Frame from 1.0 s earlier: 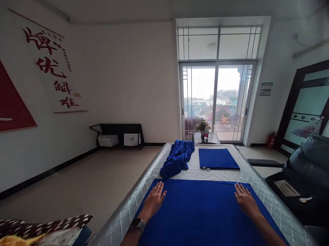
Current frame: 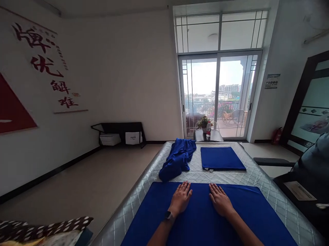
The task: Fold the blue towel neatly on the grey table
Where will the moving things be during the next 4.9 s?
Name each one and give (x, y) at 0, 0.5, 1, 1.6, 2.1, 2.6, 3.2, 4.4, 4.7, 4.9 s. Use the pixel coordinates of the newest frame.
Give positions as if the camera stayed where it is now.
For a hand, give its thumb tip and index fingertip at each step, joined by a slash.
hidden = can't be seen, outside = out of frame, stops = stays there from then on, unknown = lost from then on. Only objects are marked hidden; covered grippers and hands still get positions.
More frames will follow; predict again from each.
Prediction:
left hand: (191, 191)/(191, 183) (160, 189)/(160, 181) (158, 189)/(158, 181) (158, 190)/(157, 182) (179, 195)/(176, 185) (206, 216)/(202, 200) (136, 236)/(147, 221) (161, 244)/(163, 223) outside/(146, 231) outside/(144, 233)
right hand: (210, 194)/(209, 185) (253, 196)/(251, 187) (253, 197)/(252, 187) (252, 195)/(252, 185) (231, 203)/(230, 190) (207, 215)/(208, 201) (269, 229)/(267, 215) (249, 245)/(247, 226) outside/(270, 234) outside/(275, 234)

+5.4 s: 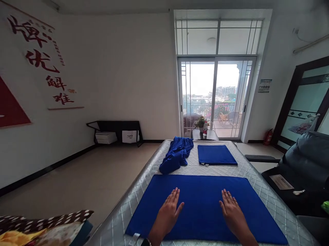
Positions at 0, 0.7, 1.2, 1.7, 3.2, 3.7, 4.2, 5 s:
left hand: (180, 204)/(178, 190) (201, 203)/(199, 191) (162, 204)/(162, 192) (155, 204)/(154, 193) (200, 183)/(199, 176) (161, 181)/(162, 177) (160, 180)/(159, 175) (201, 183)/(201, 177)
right hand: (222, 204)/(222, 194) (200, 202)/(202, 191) (241, 204)/(240, 193) (250, 206)/(249, 197) (200, 183)/(201, 176) (242, 185)/(241, 180) (243, 185)/(241, 178) (200, 183)/(198, 176)

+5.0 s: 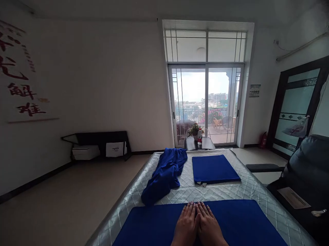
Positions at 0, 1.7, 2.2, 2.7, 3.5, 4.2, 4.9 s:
left hand: (198, 217)/(198, 205) (134, 222)/(139, 211) (138, 216)/(135, 206) (201, 226)/(198, 211) (179, 218)/(176, 206) (138, 221)/(138, 211) (152, 219)/(149, 208)
right hand: (197, 219)/(194, 206) (249, 211)/(247, 201) (249, 206)/(246, 195) (199, 228)/(197, 211) (211, 215)/(213, 202) (251, 212)/(253, 201) (240, 214)/(239, 202)

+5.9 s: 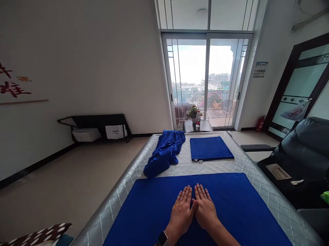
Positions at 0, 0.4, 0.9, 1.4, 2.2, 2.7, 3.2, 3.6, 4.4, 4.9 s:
left hand: (195, 203)/(193, 189) (196, 204)/(192, 190) (135, 219)/(143, 206) (159, 224)/(158, 205) outside/(185, 219) unknown
right hand: (193, 200)/(194, 188) (195, 201)/(196, 188) (247, 202)/(245, 192) (226, 211)/(224, 197) (203, 232)/(206, 211) (265, 229)/(260, 213) (258, 224)/(253, 210) (201, 198)/(199, 187) (194, 188)/(196, 177) (235, 183)/(234, 175)

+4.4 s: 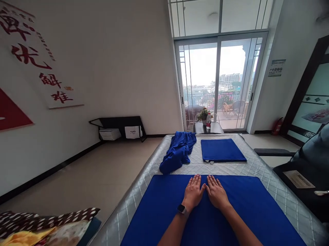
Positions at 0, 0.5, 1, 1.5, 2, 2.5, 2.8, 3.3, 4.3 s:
left hand: (205, 186)/(202, 177) (162, 184)/(161, 177) (155, 189)/(157, 184) (162, 180)/(159, 173) (208, 184)/(206, 176) (207, 185)/(204, 176) (183, 183)/(183, 176) (157, 185)/(159, 178) (210, 200)/(208, 188)
right hand: (206, 187)/(207, 178) (247, 187)/(246, 179) (252, 188)/(253, 179) (247, 184)/(247, 176) (205, 188)/(203, 177) (206, 186)/(205, 177) (231, 185)/(232, 177) (252, 187)/(253, 178) (208, 197)/(206, 185)

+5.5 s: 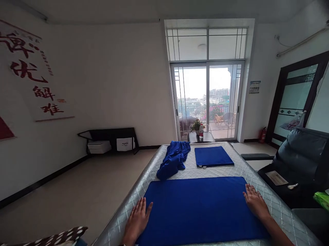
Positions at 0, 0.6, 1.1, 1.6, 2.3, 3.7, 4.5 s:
left hand: (148, 209)/(152, 201) (195, 218)/(194, 203) (143, 237)/(152, 221) unknown
right hand: (244, 192)/(244, 184) (198, 213)/(199, 201) (252, 217)/(249, 207) (248, 210)/(245, 199) (198, 184)/(198, 178) (237, 183)/(237, 177) (218, 181)/(216, 175)

